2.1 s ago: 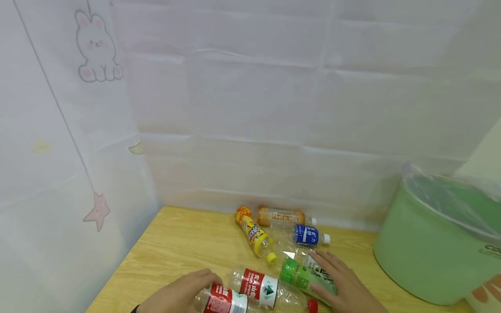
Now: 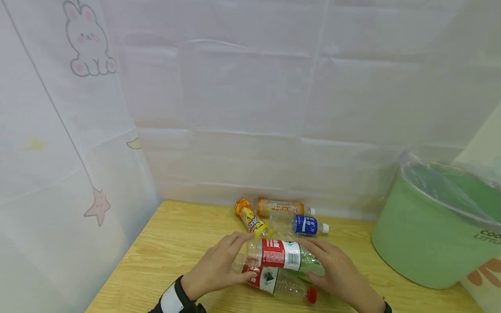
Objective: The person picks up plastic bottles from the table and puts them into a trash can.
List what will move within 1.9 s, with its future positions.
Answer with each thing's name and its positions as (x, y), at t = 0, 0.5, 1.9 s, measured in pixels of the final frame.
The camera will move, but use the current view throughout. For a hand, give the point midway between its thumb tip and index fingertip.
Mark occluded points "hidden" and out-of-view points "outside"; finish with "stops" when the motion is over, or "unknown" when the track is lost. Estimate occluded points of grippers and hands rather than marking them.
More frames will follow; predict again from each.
clear water bottle with red label: (287, 255) (333, 225) (467, 174)
left hand: (261, 255) (262, 251) (317, 243)
right hand: (306, 258) (353, 229) outside

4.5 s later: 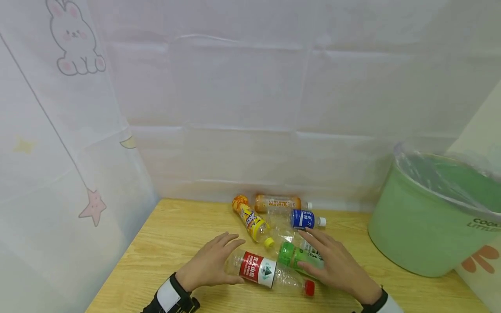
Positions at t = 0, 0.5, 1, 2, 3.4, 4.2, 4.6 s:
clear water bottle with red label: (270, 274) (270, 275) (267, 279) (278, 265) (294, 251) (313, 235) (370, 197)
left hand: (249, 261) (247, 272) (244, 275) (252, 258) (271, 250) (270, 248) (299, 242)
right hand: (304, 248) (304, 249) (305, 251) (305, 246) (302, 253) (326, 239) (378, 202)

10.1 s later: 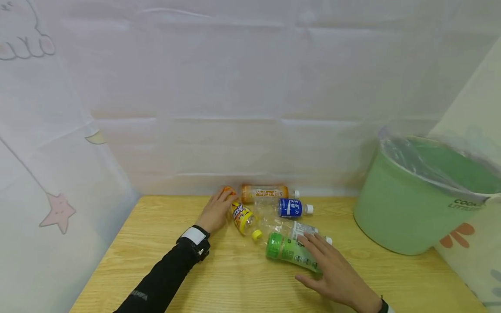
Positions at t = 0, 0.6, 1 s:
right hand: (303, 256) (303, 251) (303, 242)

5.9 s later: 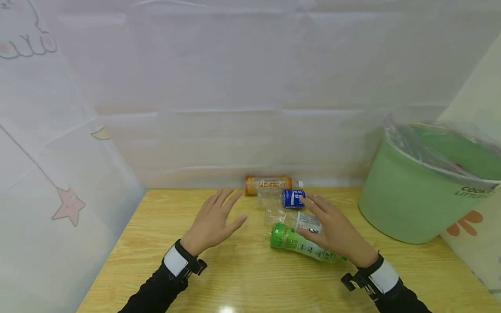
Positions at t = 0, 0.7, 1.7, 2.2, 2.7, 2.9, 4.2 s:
green tea bottle: (309, 245) (309, 245) (311, 245) (313, 236) (313, 236) (313, 235) (452, 138)
left hand: (248, 205) (264, 209) (297, 245) (297, 236) (298, 236) (295, 232) (355, 219)
right hand: (306, 215) (302, 222) (310, 224) (313, 233) (319, 237) (320, 236) (460, 136)

